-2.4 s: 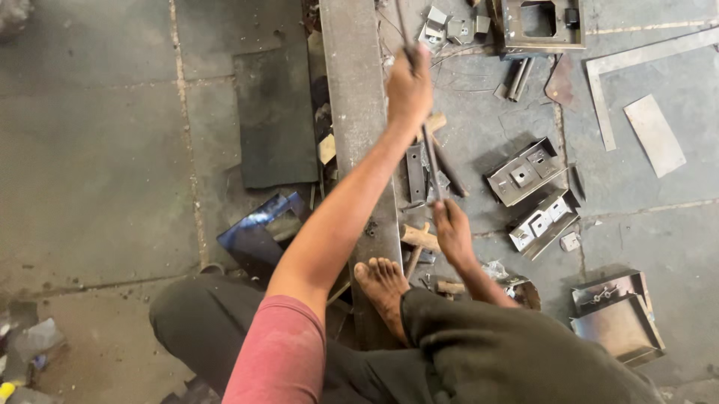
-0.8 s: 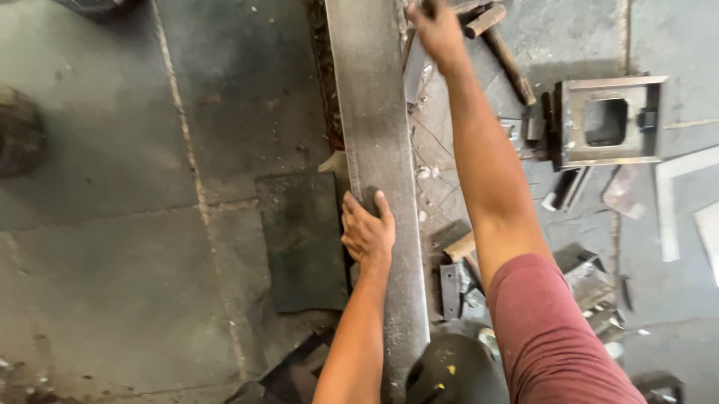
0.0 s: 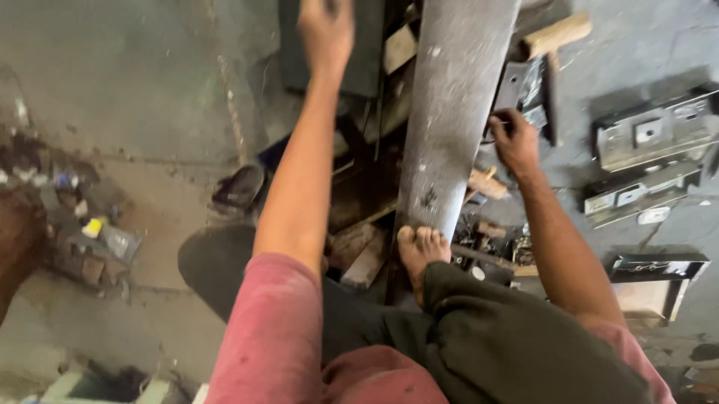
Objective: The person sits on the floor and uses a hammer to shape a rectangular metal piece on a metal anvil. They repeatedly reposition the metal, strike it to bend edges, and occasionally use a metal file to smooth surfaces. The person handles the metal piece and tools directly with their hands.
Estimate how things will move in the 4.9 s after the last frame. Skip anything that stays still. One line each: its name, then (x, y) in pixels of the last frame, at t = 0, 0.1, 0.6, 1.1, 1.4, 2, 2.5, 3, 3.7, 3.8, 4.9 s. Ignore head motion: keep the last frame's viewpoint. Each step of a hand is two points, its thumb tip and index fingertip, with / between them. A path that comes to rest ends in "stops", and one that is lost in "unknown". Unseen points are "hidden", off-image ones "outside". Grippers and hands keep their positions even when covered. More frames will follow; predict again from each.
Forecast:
steel panel with rectangular cutout: (335, 163) (335, 163) (341, 190) (226, 146) (272, 77) (370, 50) (433, 65) (426, 63) (426, 74) (425, 70) (429, 68)
steel bar with holes: (509, 92) (509, 92) (509, 92) (511, 92) (532, 117) (461, 78) hidden hidden hidden hidden hidden
left hand: (317, 11)/(295, 0) (309, 75)/(291, 60) (312, 143)/(296, 142) (123, 175)/(114, 166) (178, 164)/(183, 154) (299, 151)/(304, 138) (355, 163)/(346, 168) (359, 72)/(344, 57) (354, 73)/(341, 52) (358, 73)/(345, 51) (372, 71)/(354, 52)
right hand: (487, 107)/(489, 101) (493, 122)/(496, 120) (501, 130)/(514, 118) (485, 110)/(521, 90) (519, 123)/(513, 110) (483, 72)/(505, 37) (502, 93)/(511, 55) (526, 96)/(524, 79) (442, 184)/(447, 191) (442, 181)/(447, 186) (553, 175)/(582, 154)

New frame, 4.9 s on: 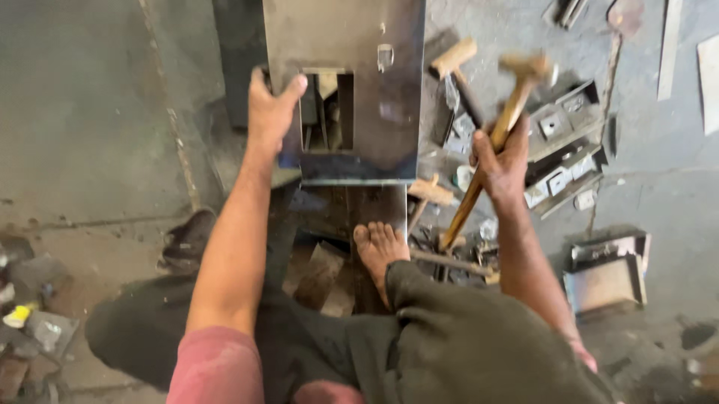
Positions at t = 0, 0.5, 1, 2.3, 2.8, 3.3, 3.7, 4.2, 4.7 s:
steel panel with rectangular cutout: (348, 65) (355, 72) (357, 77) (349, 81) (345, 80) (350, 82) (357, 81) (351, 82) (351, 86)
hammer with yellow wooden handle: (497, 140) (463, 127) (437, 111) (451, 117) (445, 114) (439, 116) (449, 118) (474, 101) (450, 105)
right hand: (474, 143)/(493, 122) (454, 160)/(461, 152) (442, 154)/(457, 154) (446, 144)/(461, 143) (440, 151)/(454, 153) (440, 159)/(453, 159) (445, 152)/(459, 149) (462, 142)/(471, 141) (447, 134)/(462, 134)

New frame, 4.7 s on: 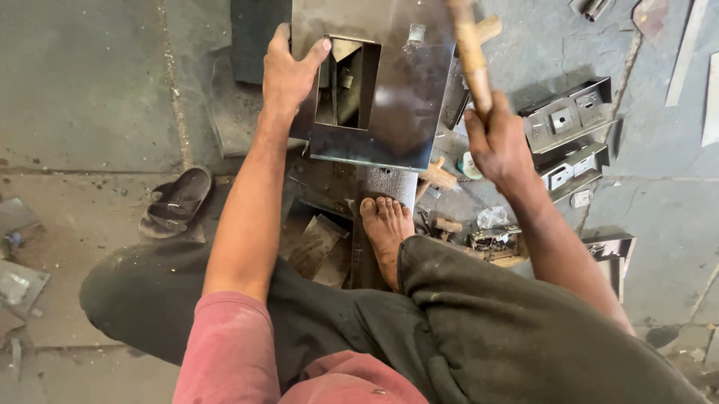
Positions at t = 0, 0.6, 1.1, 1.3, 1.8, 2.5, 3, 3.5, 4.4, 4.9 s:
steel panel with rectangular cutout: (374, 47) (375, 44) (378, 46) (378, 47) (379, 51) (377, 52) (366, 53) (367, 53) (443, 64) (419, 26)
hammer with yellow wooden handle: (477, 79) (467, 79) (482, 99) (464, 102) (458, 109) (467, 105) (454, 102) (467, 99) (452, 191) (460, 173)
left hand: (327, 42)/(307, 34) (325, 40)/(305, 31) (329, 41)/(309, 33) (328, 40)/(306, 31) (328, 39)/(307, 28) (328, 39)/(308, 27) (315, 41)/(299, 33) (317, 41)/(297, 30) (350, 16)/(353, 32) (356, 65)/(355, 62)
right hand: (470, 109)/(486, 111) (467, 112)/(479, 114) (475, 137)/(485, 133) (465, 144)/(478, 143) (464, 143)/(479, 145) (461, 141)/(472, 143) (458, 138)/(474, 138) (460, 132)/(475, 133) (466, 173)/(471, 164) (497, 88)/(487, 74)

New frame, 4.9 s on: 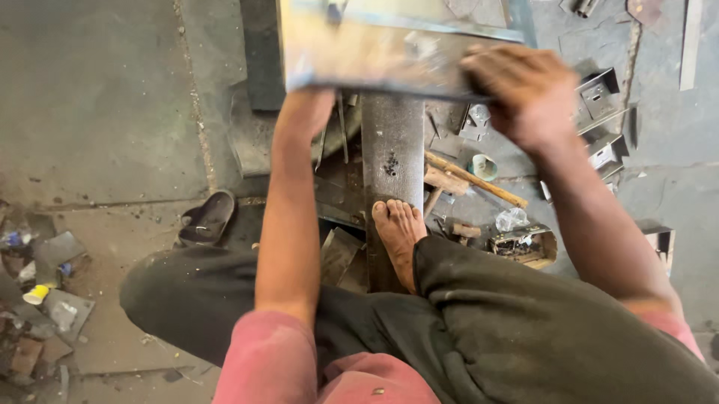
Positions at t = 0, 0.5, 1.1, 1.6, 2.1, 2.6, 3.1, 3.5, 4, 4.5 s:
steel panel with rectangular cutout: (404, 34) (410, 58) (416, 62) stops
hammer with long dark handle: hidden (469, 247) (469, 247) (459, 246) (412, 262) stops
left hand: (354, 78)/(355, 77) (366, 105)/(365, 97) (347, 147)/(345, 122) (353, 149)/(352, 134) (348, 142)/(344, 133) (331, 151)/(322, 141) (367, 290)/(369, 288) (384, 297)/(382, 295) (317, 212)/(312, 208) (366, 214)/(358, 234)
right hand: (484, 79)/(471, 67) (450, 118)/(443, 79) (535, 222)/(535, 224) (451, 253)/(465, 240) (473, 250)/(485, 254) (476, 237)/(501, 238) (446, 236)/(472, 232) (442, 224)/(464, 218) (462, 198)/(472, 190) (473, 205)/(477, 200)

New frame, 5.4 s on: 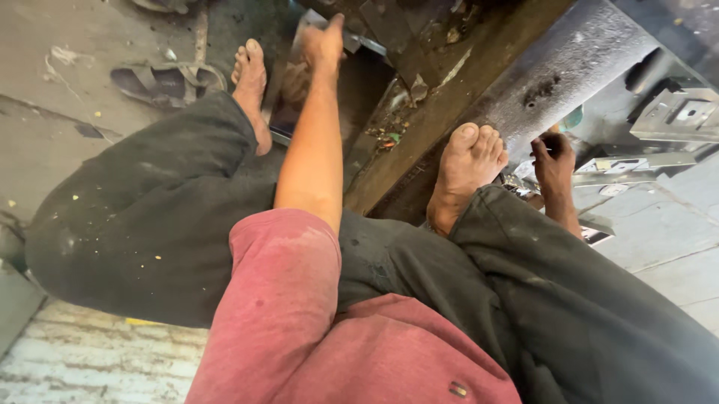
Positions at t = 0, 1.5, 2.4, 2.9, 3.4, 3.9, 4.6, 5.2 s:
steel panel with rectangular cutout: (685, 28) (685, 28) (685, 28) (685, 28) (685, 28) (685, 28) outside outside
small black lock: (417, 215) (417, 215) hidden hidden (464, 179) (513, 109) outside outside
bunch of silver keys: hidden (433, 205) hidden hidden (462, 186) (496, 140) (509, 134) (509, 134)
left hand: (339, 5)/(331, 22) outside outside outside outside (542, 19)/(533, 5) outside outside
right hand: (533, 134)/(537, 134) (353, 213)/(355, 209) (441, 210)/(457, 207) (446, 182)/(449, 176) (464, 180)/(476, 171) (507, 122)/(521, 98) (678, 10)/outside (643, 18)/outside

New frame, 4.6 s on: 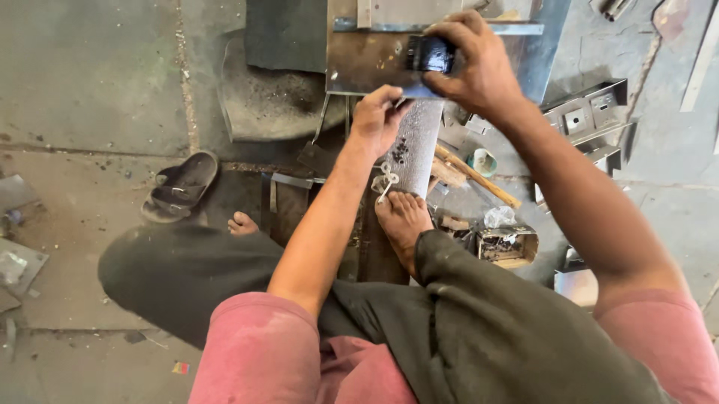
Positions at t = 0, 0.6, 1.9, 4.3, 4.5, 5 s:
steel panel with rectangular cutout: (438, 34) (430, 53) (426, 82) (426, 84) (424, 90) (422, 90)
small black lock: (430, 54) (409, 63) (416, 67) stops
left hand: (398, 80)/(399, 82) (395, 92)/(396, 89) (405, 79)/(400, 76) (406, 77)/(401, 74) (405, 75)/(400, 69) (407, 75)/(399, 67)
right hand: (429, 78)/(430, 33) (419, 89)/(422, 41) (421, 139)/(423, 135) (455, 57)/(458, 53) (447, 69)/(451, 58) (446, 63)/(446, 60)

